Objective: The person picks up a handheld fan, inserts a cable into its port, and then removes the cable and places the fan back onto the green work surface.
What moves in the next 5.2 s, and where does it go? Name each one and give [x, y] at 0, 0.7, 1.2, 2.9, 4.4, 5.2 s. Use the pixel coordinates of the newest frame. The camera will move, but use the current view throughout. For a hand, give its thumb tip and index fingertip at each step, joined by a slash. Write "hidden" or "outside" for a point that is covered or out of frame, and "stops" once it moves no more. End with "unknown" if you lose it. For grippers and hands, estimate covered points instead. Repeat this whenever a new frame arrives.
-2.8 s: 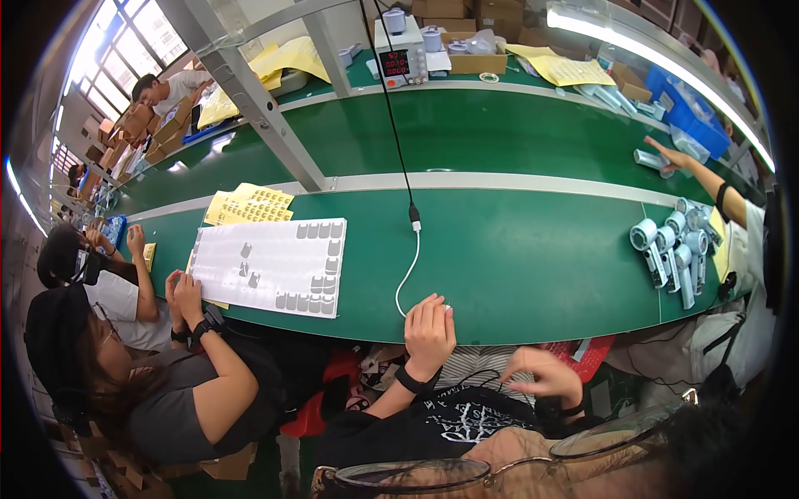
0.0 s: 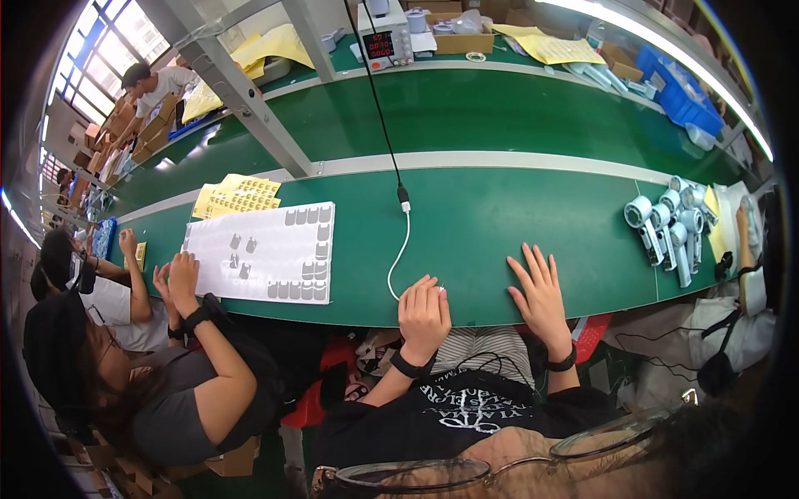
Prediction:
left hand: [440, 291]/[436, 288] [442, 290]/[438, 288] [447, 287]/[438, 274] [435, 286]/[432, 280] [458, 291]/[443, 274] [442, 287]/[437, 286]

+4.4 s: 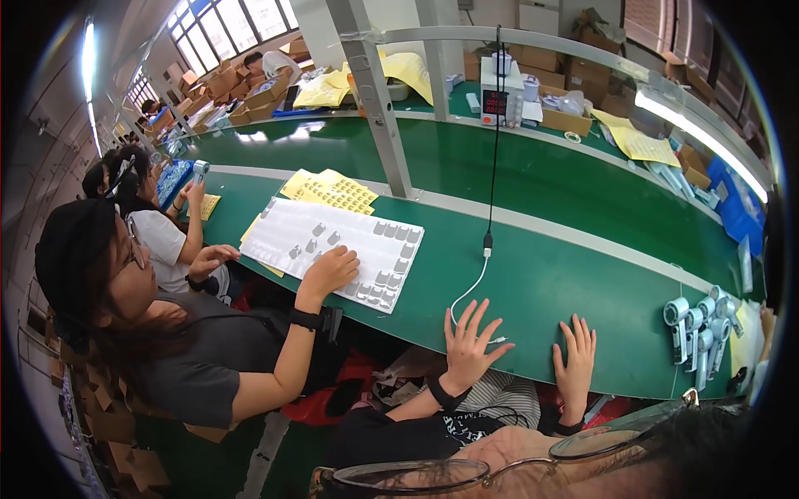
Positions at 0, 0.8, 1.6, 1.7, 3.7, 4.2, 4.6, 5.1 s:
left hand: [507, 341]/[499, 321] [494, 333]/[490, 330] [492, 331]/[489, 329] [492, 331]/[489, 328] [490, 330]/[487, 307] [492, 330]/[487, 308] [492, 331]/[492, 317] [497, 330]/[494, 318]

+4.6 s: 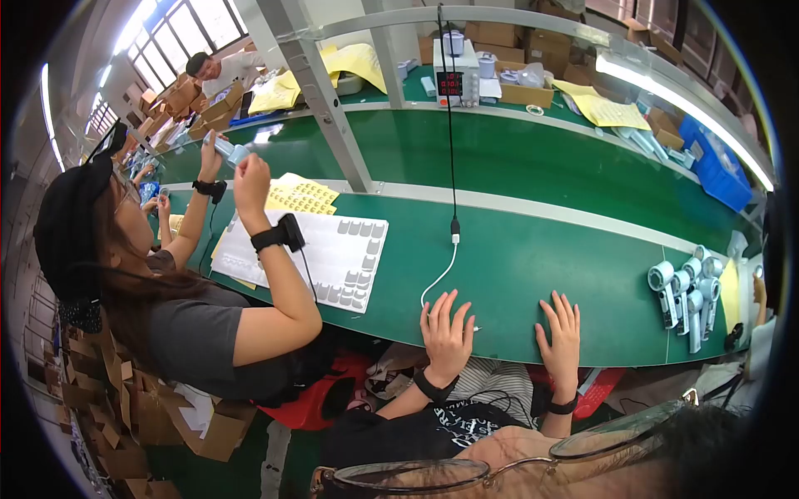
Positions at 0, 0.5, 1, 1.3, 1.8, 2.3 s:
left hand: [470, 318]/[467, 304] [475, 317]/[470, 304] [480, 331]/[473, 318] [475, 332]/[471, 320] [465, 326]/[464, 321] [447, 309]/[445, 304]

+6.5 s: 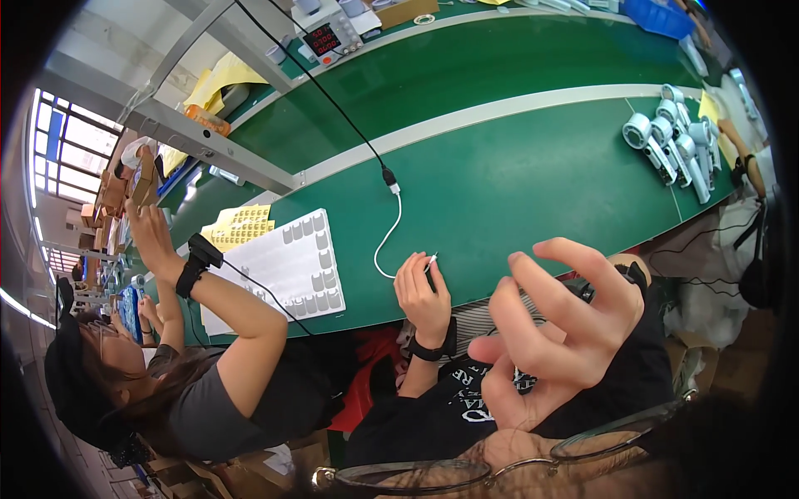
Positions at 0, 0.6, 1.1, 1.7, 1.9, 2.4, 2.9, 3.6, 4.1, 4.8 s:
white charging cable: hidden [380, 239] [372, 242] [377, 244] [381, 246] [371, 231] [423, 249] [462, 236] [465, 233] [456, 239]
light blue handheld fan: [226, 175] [226, 175] [226, 175] [260, 140] [285, 120] [480, 134] [499, 183] [508, 193] [520, 193] [535, 208]
right hand: [481, 324]/[497, 360] [447, 100]/[446, 90] [310, 134]/[281, 141] [292, 161]/[285, 159] [321, 126]/[319, 123] [525, 172]/[499, 156] [516, 220]/[493, 189] [519, 207]/[497, 193] [525, 208]/[506, 191] [525, 246]/[513, 195]

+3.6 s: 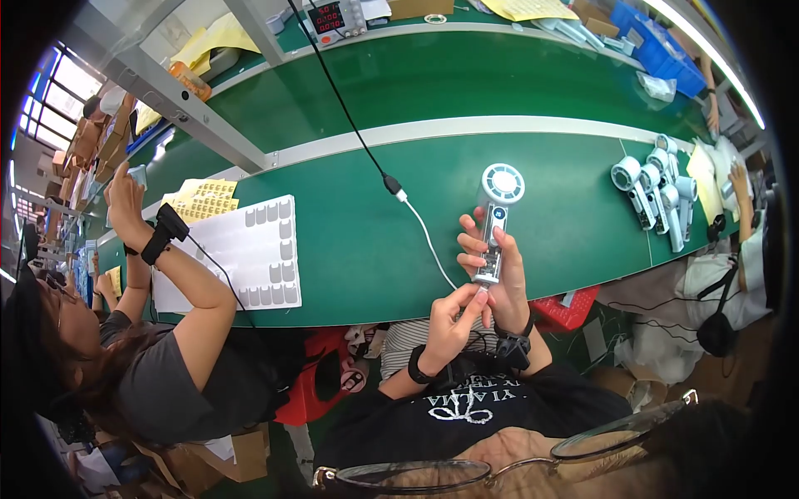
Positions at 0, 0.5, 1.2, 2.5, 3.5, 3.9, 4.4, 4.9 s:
white charging cable: [432, 248] [436, 246] [427, 251] [415, 233] [372, 240] [364, 247] stops
light blue handheld fan: [496, 220] [509, 220] [531, 251] [495, 327] [553, 132] [508, 76] [496, 75] [562, 62]
left hand: [484, 296]/[491, 302] [482, 294]/[489, 303] [486, 303]/[491, 307] [421, 293]/[432, 301] [403, 283]/[399, 292] [409, 278]/[404, 287] [410, 280]/[404, 287] [408, 277]/[403, 278]
right hand: [497, 229]/[475, 211] [503, 231]/[486, 210] [500, 273]/[495, 217] [495, 307]/[536, 261] [586, 124]/[560, 109] [516, 63]/[534, 59] [518, 61]/[536, 57] [527, 208]/[529, 164]

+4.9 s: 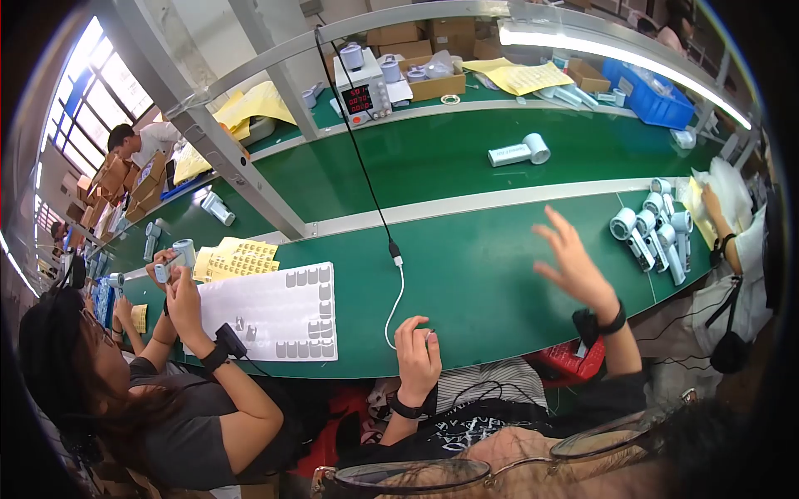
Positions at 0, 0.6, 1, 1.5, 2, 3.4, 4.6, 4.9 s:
white charging cable: [396, 303] [395, 303] [393, 307] [394, 303] [379, 300] [365, 304] [440, 298] [452, 292]
light blue handheld fan: [216, 207] [216, 207] [216, 207] [216, 207] [216, 207] [375, 239] [482, 239] [487, 239]
left hand: [435, 334]/[430, 335] [431, 325]/[428, 327] [433, 324]/[429, 325] [430, 325]/[428, 322] [396, 330]/[394, 327] [403, 330]/[404, 331] [488, 329]/[496, 337] [484, 331]/[492, 341]
right hand: [537, 268]/[536, 229] [521, 308]/[524, 269] [522, 306]/[525, 269] [535, 304]/[531, 268] [405, 153]/[391, 141] [479, 254]/[457, 244] [497, 281]/[480, 264] [489, 289]/[481, 258]

